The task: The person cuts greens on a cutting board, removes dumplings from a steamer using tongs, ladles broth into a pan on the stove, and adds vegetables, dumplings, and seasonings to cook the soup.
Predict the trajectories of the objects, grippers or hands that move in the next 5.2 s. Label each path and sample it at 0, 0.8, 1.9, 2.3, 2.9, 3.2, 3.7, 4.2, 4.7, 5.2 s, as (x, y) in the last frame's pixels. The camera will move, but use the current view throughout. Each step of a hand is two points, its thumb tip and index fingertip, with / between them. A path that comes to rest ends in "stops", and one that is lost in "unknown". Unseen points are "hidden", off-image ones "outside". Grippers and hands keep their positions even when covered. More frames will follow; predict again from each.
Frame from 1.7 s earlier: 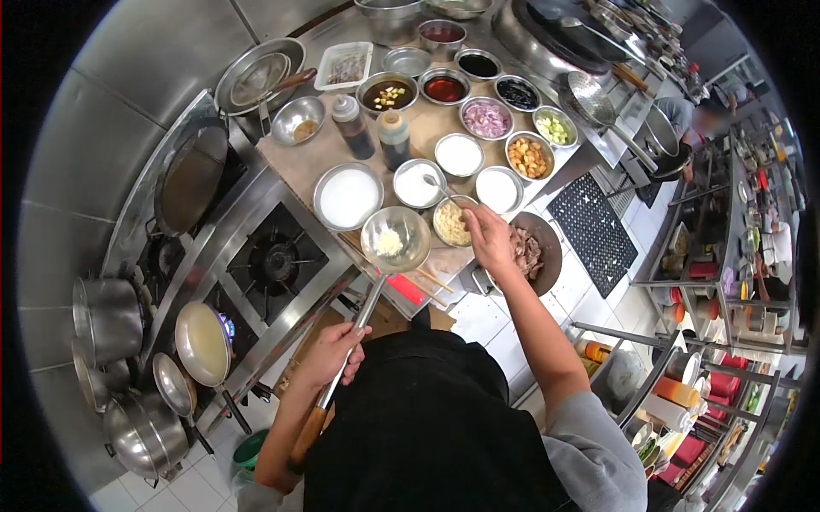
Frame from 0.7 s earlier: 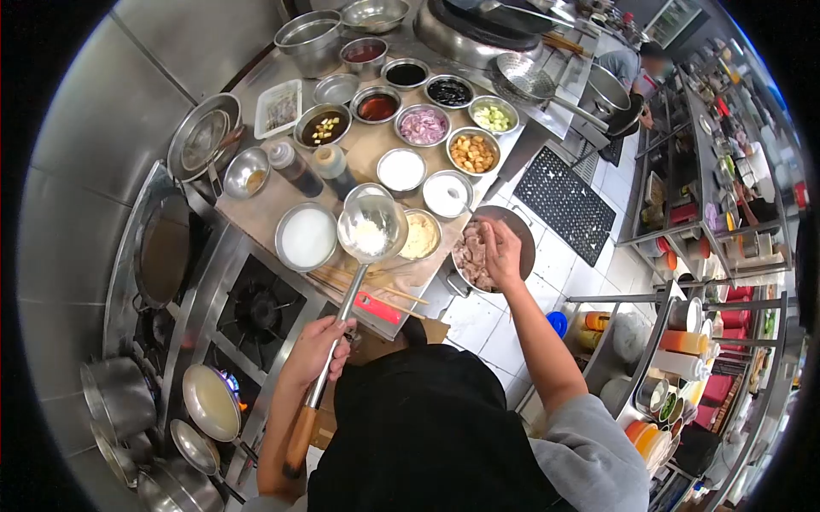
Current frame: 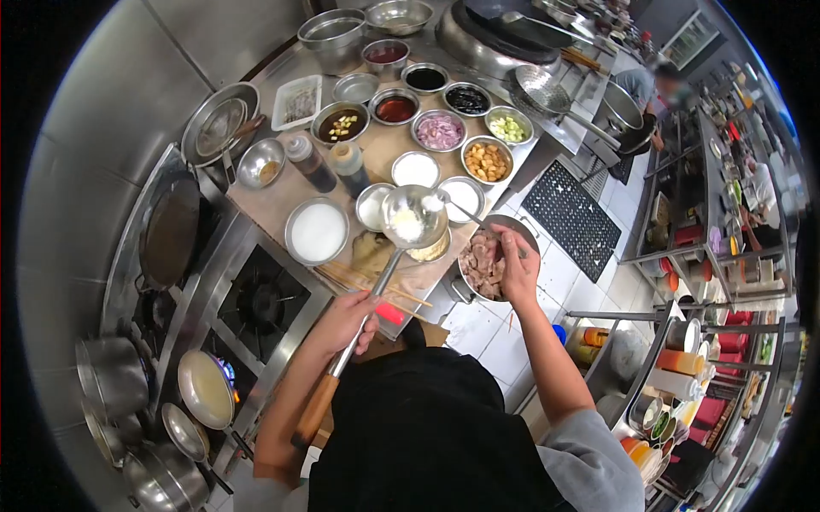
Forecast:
steel ladle with wooden handle: (391, 264) (213, 367) (199, 420) (204, 384) (209, 363) (200, 372) (198, 420) (192, 438) (196, 415) (197, 440)
dark sauce squeeze bottle with yellowish cap: (350, 168) (350, 168) (350, 168) (350, 168) (354, 157) (226, 202) (173, 461) (221, 447) stops
left hand: (377, 299)/(387, 304) (252, 386)/(259, 382) (207, 444)/(210, 438) (287, 289)/(273, 248) (361, 158)/(344, 139) (218, 231)/(194, 206) (166, 462)/(157, 458) (217, 451)/(212, 447) stops
right hand: (508, 233)/(495, 230) (437, 274)/(440, 253) (240, 419)/(242, 424) (257, 397)/(246, 387) (283, 370)/(269, 354) (258, 382)/(250, 363) (237, 421)/(240, 416) (241, 446)/(240, 438) (246, 425)/(235, 409) (234, 439)/(238, 440)

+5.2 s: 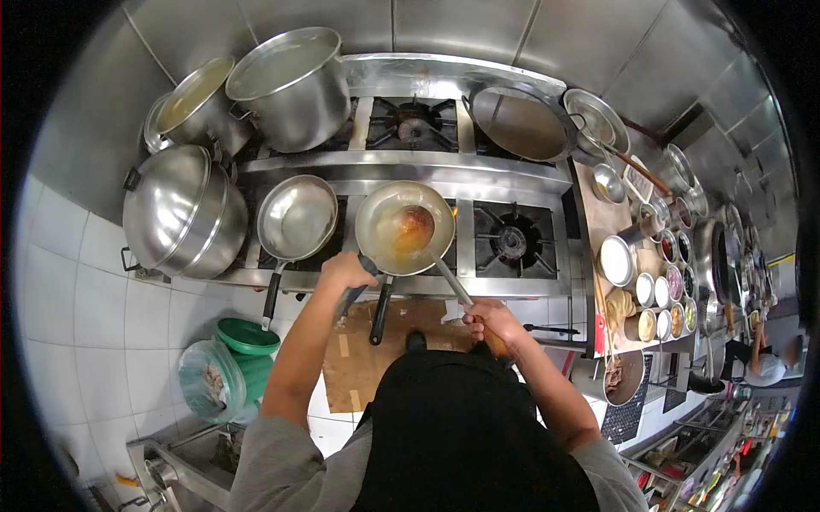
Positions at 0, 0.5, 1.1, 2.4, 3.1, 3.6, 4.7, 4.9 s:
steel ladle with wooden handle: (442, 266) (463, 242) (440, 262) (622, 240) (619, 220) (614, 236) stops
dark sauce squeeze bottle with yellowish cap: (357, 279) (360, 279) (348, 292) (647, 241) (677, 257) (674, 263) (654, 248) (654, 248)
left hand: (373, 287)/(354, 271) (377, 288)/(354, 272) (363, 282)/(350, 268) (640, 256)/(635, 213) (684, 268)/(687, 252) (688, 263)/(690, 232) (653, 252)/(654, 229) (639, 240)/(634, 219)
right hand: (467, 307)/(465, 311) (485, 302)/(486, 282) (463, 302)/(461, 305) (620, 304)/(634, 289) (623, 278)/(631, 266) (619, 315)/(629, 302) (563, 448)/(564, 449) (524, 494)/(522, 496)

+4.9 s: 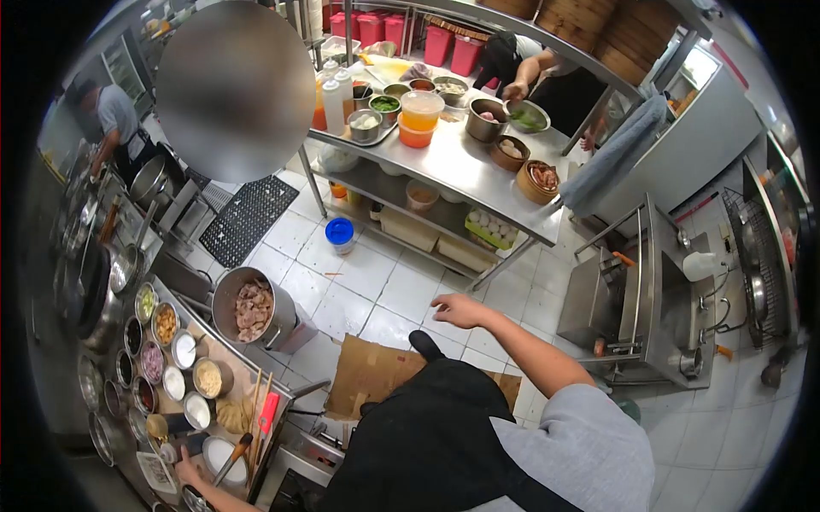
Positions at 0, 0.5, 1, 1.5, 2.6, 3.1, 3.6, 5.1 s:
steel mixing bowl: (527, 116) (527, 116) (523, 92) (401, 292) outside outside outside outside
green bok choy leaves: (525, 119) (525, 119) (517, 98) (419, 313) outside outside outside outside
handful of pale dumplings: hidden (478, 146) (475, 160) (389, 293) outside outside outside outside
left hand: (184, 447)/(181, 462) (245, 392)/(234, 392) (395, 337)/(392, 338) (376, 336)/(378, 336) outside outside outside (621, 403)/(616, 404)
right hand: (435, 318)/(433, 305) (493, 182)/(498, 169) (483, 183)/(482, 179) (434, 291)/(424, 289) outside outside outside outside

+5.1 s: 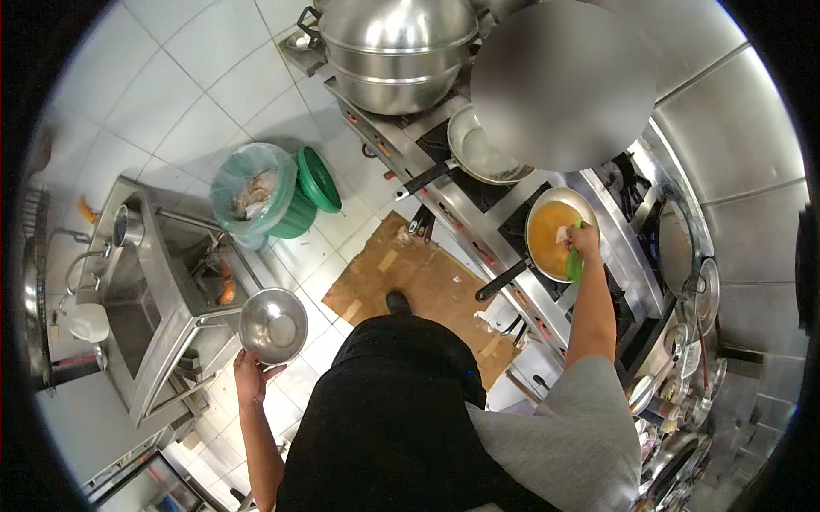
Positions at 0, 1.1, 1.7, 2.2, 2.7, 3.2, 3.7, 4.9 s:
steel mixing bowl: (273, 325) (287, 307) (294, 303) (295, 300) (283, 299) (185, 320) (116, 378) hidden
green bok choy leaves: (574, 259) (569, 253) (573, 261) (568, 253) (577, 251) (560, 249) stops
left hand: (256, 350)/(261, 342) (265, 327)/(272, 323) (272, 322)/(278, 316) (272, 319)/(278, 315) (263, 318)/(269, 313) (177, 352)/(180, 344) (123, 390)/(127, 385) (326, 312)/(323, 313)
right hand: (567, 228)/(569, 228) (568, 224)/(564, 224) (568, 228)/(568, 227) (566, 223)/(566, 224) (565, 222)/(572, 219) (563, 170)/(570, 158) (276, 299)/(277, 284) (416, 458)/(420, 457)

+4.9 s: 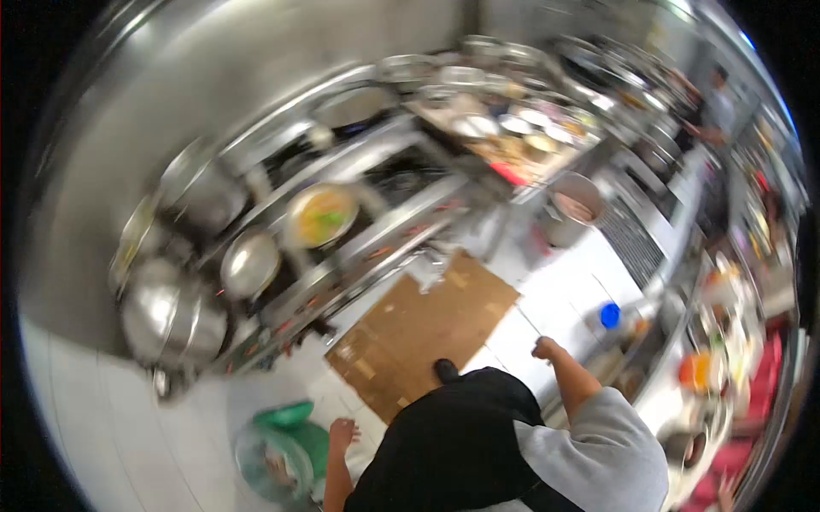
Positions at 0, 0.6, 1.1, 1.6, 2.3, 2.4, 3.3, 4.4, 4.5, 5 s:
small white egg: hidden hidden hidden hidden hidden hidden (621, 238) (316, 217) (316, 217) hidden
left hand: (350, 419)/(354, 422) (424, 302)/(420, 305) (465, 263)/(460, 266) (490, 281)/(484, 286) (462, 316)/(457, 321) (466, 314)/(461, 319) (450, 313)/(446, 324) (368, 375)/(372, 380) (364, 353)/(366, 360) (355, 118)/(353, 108)
right hand: (530, 355)/(531, 350) (614, 338)/(614, 338) (710, 329)/(717, 327) (706, 318)/(705, 323) (706, 323)/(707, 326) (706, 327)/(707, 330) (624, 244)/(619, 240) (357, 198)/(356, 195) (409, 218)/(410, 216) (555, 340)/(557, 342)

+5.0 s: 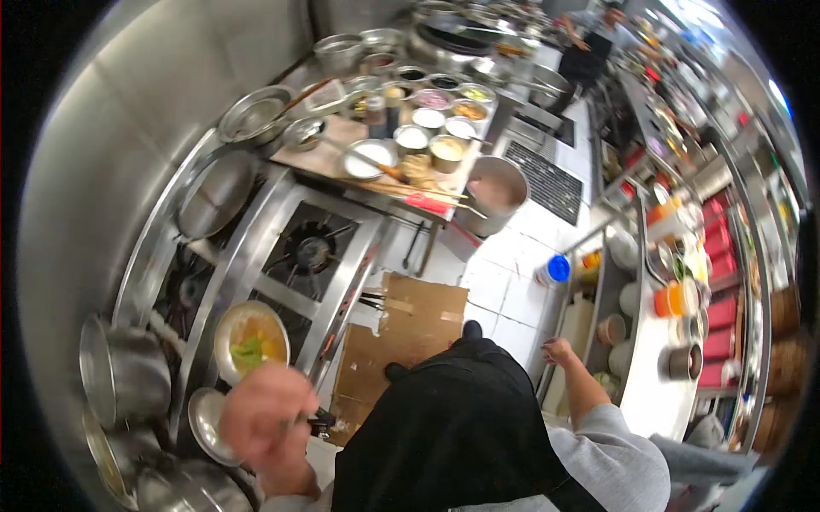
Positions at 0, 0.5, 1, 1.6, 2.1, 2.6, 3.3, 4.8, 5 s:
steel ladle with wooden handle: (346, 151) (346, 151) (346, 151) (346, 151) (339, 150) (338, 146) (338, 161) (101, 339) (101, 336)
empty steel frying pan with black handle: (209, 425) (209, 425) (209, 425) (209, 425) (219, 426) (214, 423) (194, 437) (152, 430) (148, 423)
left hand: (316, 417)/(301, 406) (575, 377)/(587, 339) (432, 328)/(408, 327) (364, 449)/(355, 461) (272, 474)/(266, 488) (269, 448)/(277, 458) (270, 450)/(281, 458) (210, 476)/(223, 489) (202, 472)/(211, 481)
right hand: (541, 347)/(542, 345) (515, 309)/(521, 303) (418, 181)/(419, 183) (421, 174)/(417, 166) (394, 173)/(386, 164) (376, 164)/(370, 152) (393, 187)/(388, 180) (80, 365)/(83, 367) (78, 360)/(87, 368)

